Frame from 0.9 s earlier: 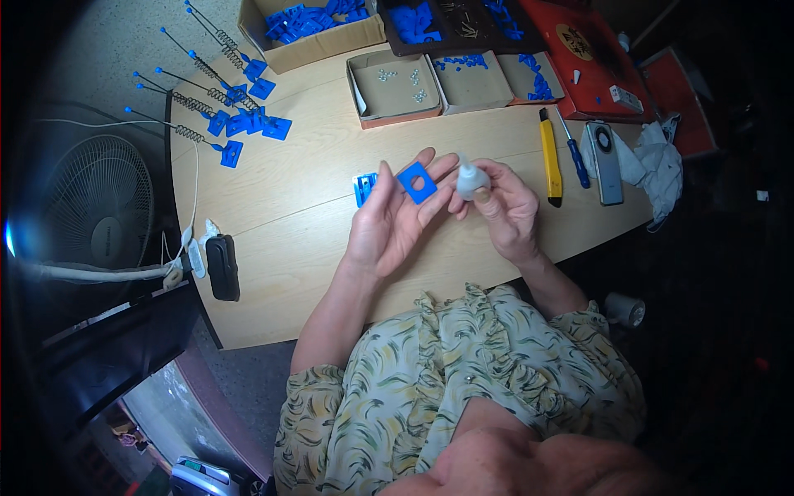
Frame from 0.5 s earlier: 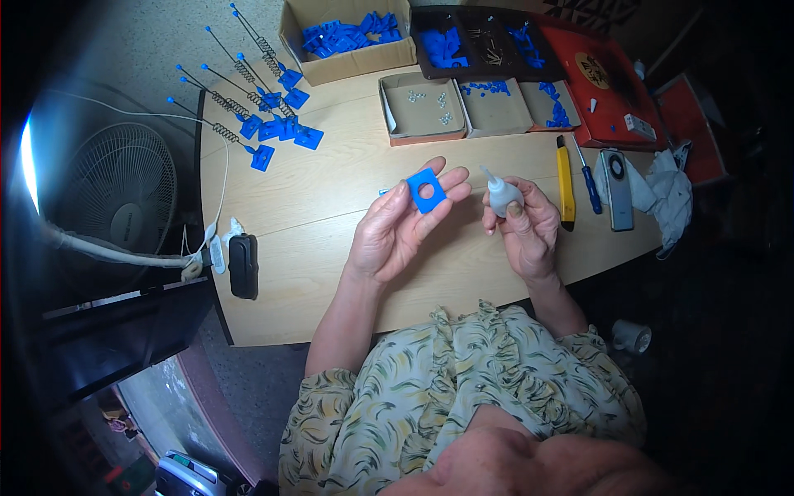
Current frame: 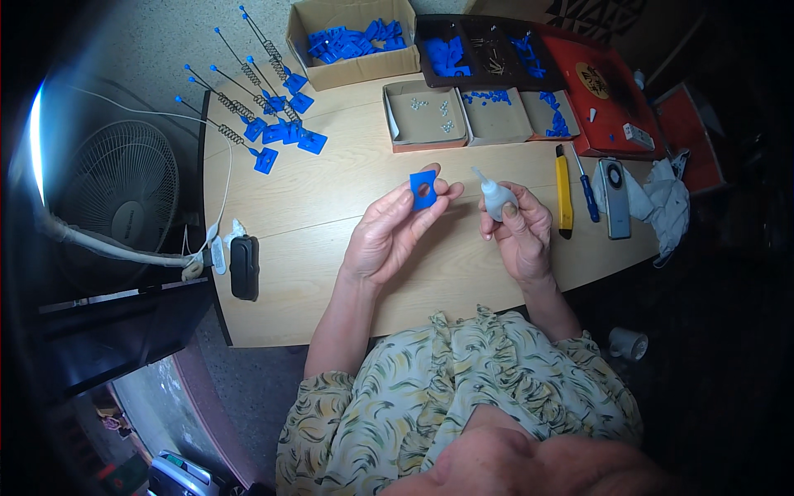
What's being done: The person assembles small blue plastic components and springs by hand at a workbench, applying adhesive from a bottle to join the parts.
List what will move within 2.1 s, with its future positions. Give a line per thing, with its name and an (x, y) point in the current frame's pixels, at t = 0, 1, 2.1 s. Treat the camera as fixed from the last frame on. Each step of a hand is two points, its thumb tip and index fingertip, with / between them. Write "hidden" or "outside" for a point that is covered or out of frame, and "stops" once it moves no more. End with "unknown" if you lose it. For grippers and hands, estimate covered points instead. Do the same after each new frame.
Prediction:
small white glue bottle: (496, 198) (480, 193) (475, 177)
right hand: (509, 207)/(493, 184) (489, 194)/(473, 191) (477, 181)/(470, 178)

